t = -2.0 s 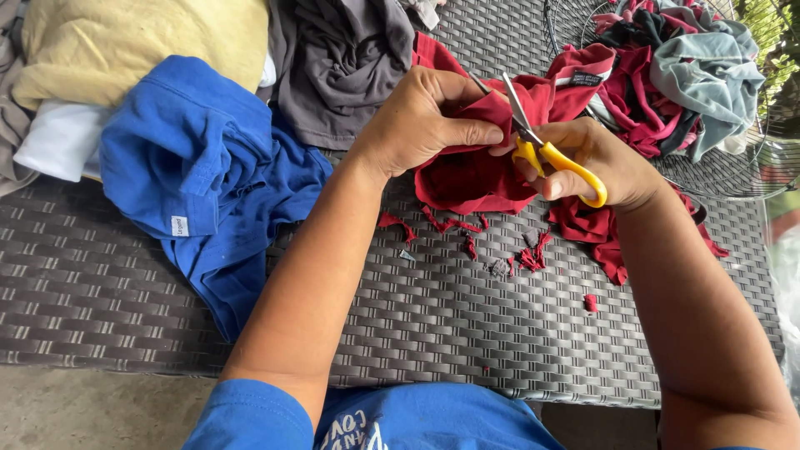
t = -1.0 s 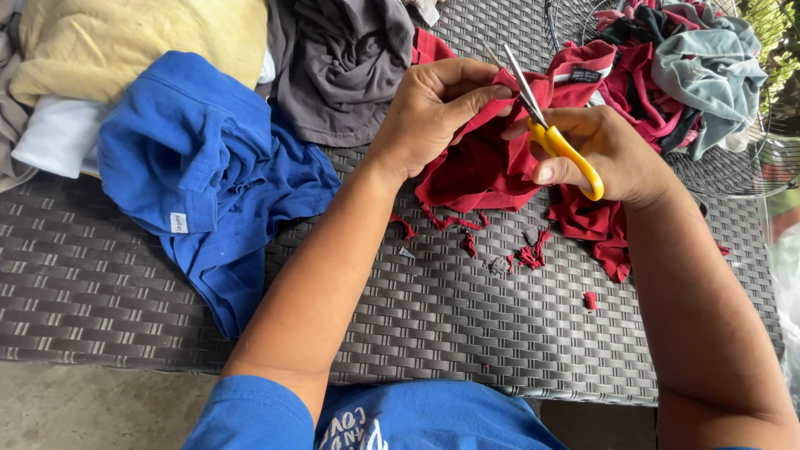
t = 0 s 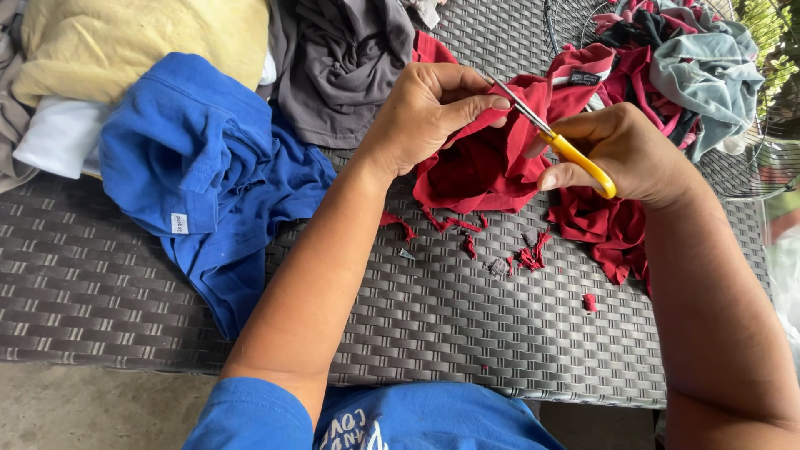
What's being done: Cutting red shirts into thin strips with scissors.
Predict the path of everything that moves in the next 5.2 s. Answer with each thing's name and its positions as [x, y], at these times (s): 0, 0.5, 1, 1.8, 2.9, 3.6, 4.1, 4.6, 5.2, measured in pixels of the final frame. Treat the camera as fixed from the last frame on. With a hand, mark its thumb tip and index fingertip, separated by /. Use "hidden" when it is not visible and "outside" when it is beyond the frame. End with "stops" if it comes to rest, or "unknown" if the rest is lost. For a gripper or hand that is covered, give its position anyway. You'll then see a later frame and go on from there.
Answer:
yellow-handled scissors: [554, 138] [550, 138] [538, 139] [570, 69] [541, 129] [498, 165] [501, 162] [581, 108] [576, 122]
red shirt: [492, 141] [492, 140] [489, 142] [493, 139] [491, 148] [509, 141] [513, 140] [495, 143] [502, 142]
left hand: [499, 107]/[506, 100] [498, 115]/[508, 103] [492, 117]/[501, 107] [491, 109]/[495, 67] [497, 109]/[507, 102] [493, 110]/[487, 123] [495, 111]/[487, 124] [502, 151]/[508, 107] [517, 141]/[520, 128]
right hand: [545, 187]/[540, 158] [546, 187]/[543, 165] [528, 182]/[530, 168] [513, 103]/[530, 68] [511, 169]/[513, 106] [466, 191]/[480, 166] [469, 184]/[475, 175] [529, 124]/[543, 100] [524, 137]/[542, 118]

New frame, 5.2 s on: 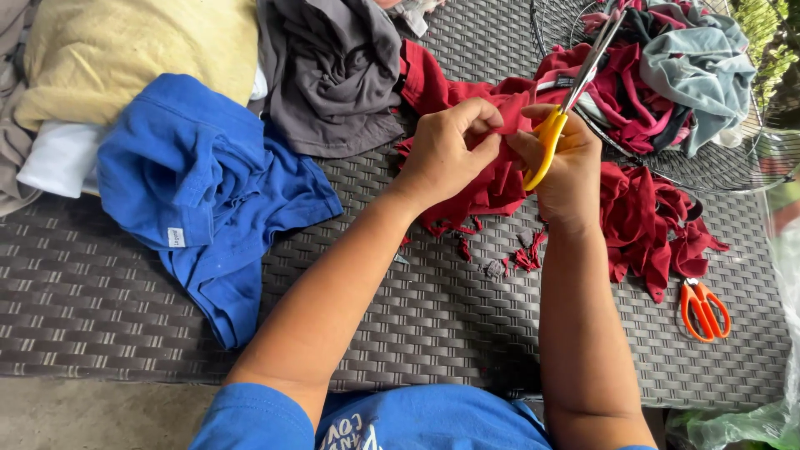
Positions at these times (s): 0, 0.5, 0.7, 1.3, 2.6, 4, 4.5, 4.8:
yellow-handled scissors: [559, 116] [576, 118] [571, 113] [572, 133] [601, 155] [590, 144] [578, 148] [560, 149]
red shirt: [488, 140] [491, 126] [492, 121] [488, 122] [488, 123] [490, 123] stops
left hand: [501, 138]/[504, 125] [512, 146]/[510, 144] [511, 148]/[509, 146] [499, 144]/[495, 131] [521, 161]/[526, 136] [520, 142]/[515, 134] [516, 155]/[515, 139] [509, 148]/[506, 126]
right hand: [509, 134]/[526, 114] [527, 129]/[549, 106] [524, 131]/[544, 106] [522, 151]/[534, 112] [541, 146]/[574, 126] [532, 144]/[555, 123] [521, 151]/[549, 118] [504, 166]/[521, 129]

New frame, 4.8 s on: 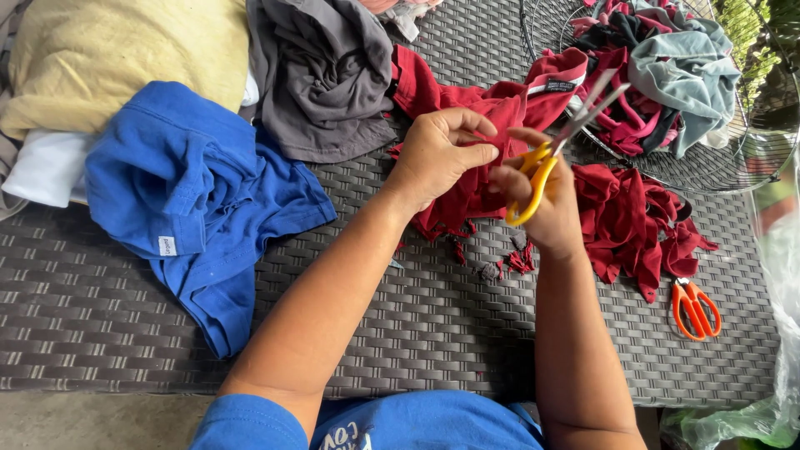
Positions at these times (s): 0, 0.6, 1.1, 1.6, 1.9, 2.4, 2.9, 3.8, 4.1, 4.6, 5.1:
yellow-handled scissors: [550, 153] [499, 185] [503, 186] [517, 204] [514, 201] [525, 203] [530, 201] [571, 127] [579, 121] [589, 116] [513, 163]
left hand: [500, 152]/[496, 131] [480, 148]/[476, 96] [478, 145]/[470, 85] [482, 159]/[481, 92] [491, 151]/[489, 84] [492, 160]/[484, 83] [497, 174]/[488, 78] [498, 154]/[494, 101] [506, 164]/[505, 111] [513, 162]/[516, 143] [491, 132]/[492, 119]
right hand: [495, 170]/[511, 133] [470, 223]/[475, 167] [478, 218]/[479, 178] [495, 235]/[494, 199] [488, 237]/[489, 193] [509, 240]/[510, 204] [515, 241]/[518, 213] [514, 155]/[532, 115] [520, 154]/[540, 103] [525, 147]/[550, 94] [492, 177]/[518, 139]

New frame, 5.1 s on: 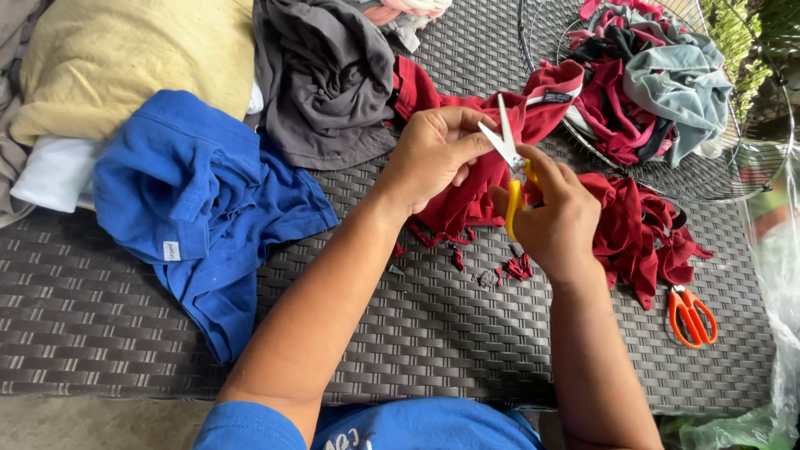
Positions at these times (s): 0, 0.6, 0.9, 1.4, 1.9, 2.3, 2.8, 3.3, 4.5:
yellow-handled scissors: [516, 171] [516, 169] [517, 168] [519, 167] [518, 165] [517, 167] [516, 171] [515, 168] [500, 160]
left hand: [495, 141]/[496, 128] [497, 139]/[503, 129] [497, 136]/[506, 127] [502, 141]/[511, 127] [505, 133]/[508, 129] [499, 135]/[502, 130] [492, 140]/[481, 96] [495, 140]/[496, 116] [483, 130]/[479, 127]
right hand: [495, 185]/[521, 148] [492, 182]/[525, 140] [493, 180]/[528, 138] [489, 186]/[530, 134] [482, 184]/[525, 141] [490, 182]/[524, 145] [481, 191]/[526, 145] [479, 197]/[522, 137] [481, 173]/[504, 144]

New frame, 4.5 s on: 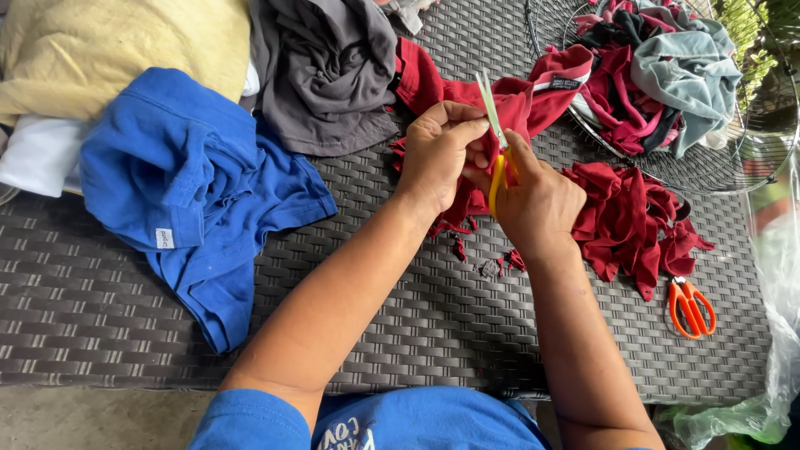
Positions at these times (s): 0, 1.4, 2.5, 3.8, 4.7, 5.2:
yellow-handled scissors: [502, 150] [596, 118] [520, 143] [599, 157] [561, 152] [558, 163]
long red fabric strip: hidden hidden [466, 103] [475, 157] [462, 154] [469, 144]
left hand: [486, 119]/[481, 116] [505, 153]/[511, 101] [438, 49]/[462, 43] [397, 74]/[371, 13] [484, 152]/[509, 117] [453, 116]/[465, 95]
right hand: [483, 163]/[508, 133] [540, 137]/[557, 94] [472, 184]/[487, 134] [555, 183]/[568, 143] [525, 174]/[526, 135] [508, 187]/[519, 156]

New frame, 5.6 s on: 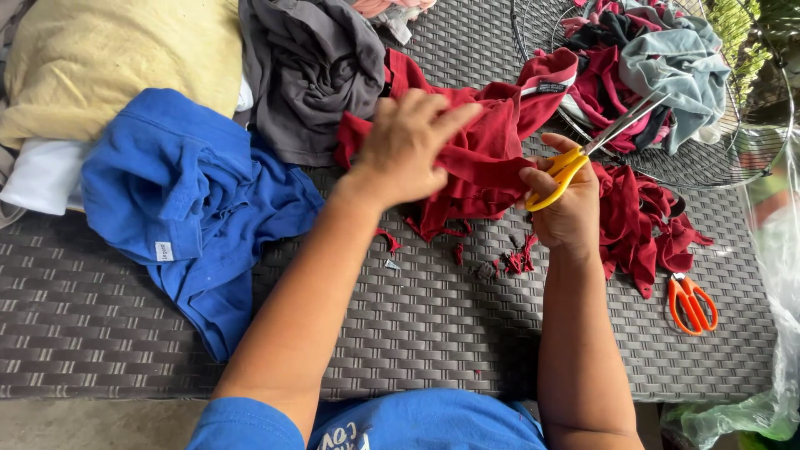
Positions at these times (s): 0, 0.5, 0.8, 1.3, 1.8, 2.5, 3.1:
yellow-handled scissors: [580, 155] [587, 146] [602, 152] [588, 180] [579, 165] [589, 169] [595, 165]
long red fabric strip: [460, 164] [415, 154] [403, 160] [393, 164] stops
left hand: [440, 164]/[474, 104] [506, 183]/[511, 179] [507, 168]/[507, 161] [497, 181]/[500, 172] [502, 185]/[510, 174] [501, 183]/[507, 179] [499, 170]/[506, 162]
right hand: [524, 172]/[550, 139] [534, 170]/[554, 130] [544, 165]/[576, 127] [529, 171]/[561, 135] [532, 180]/[543, 157] [528, 184]/[556, 168] [534, 167]/[566, 160]

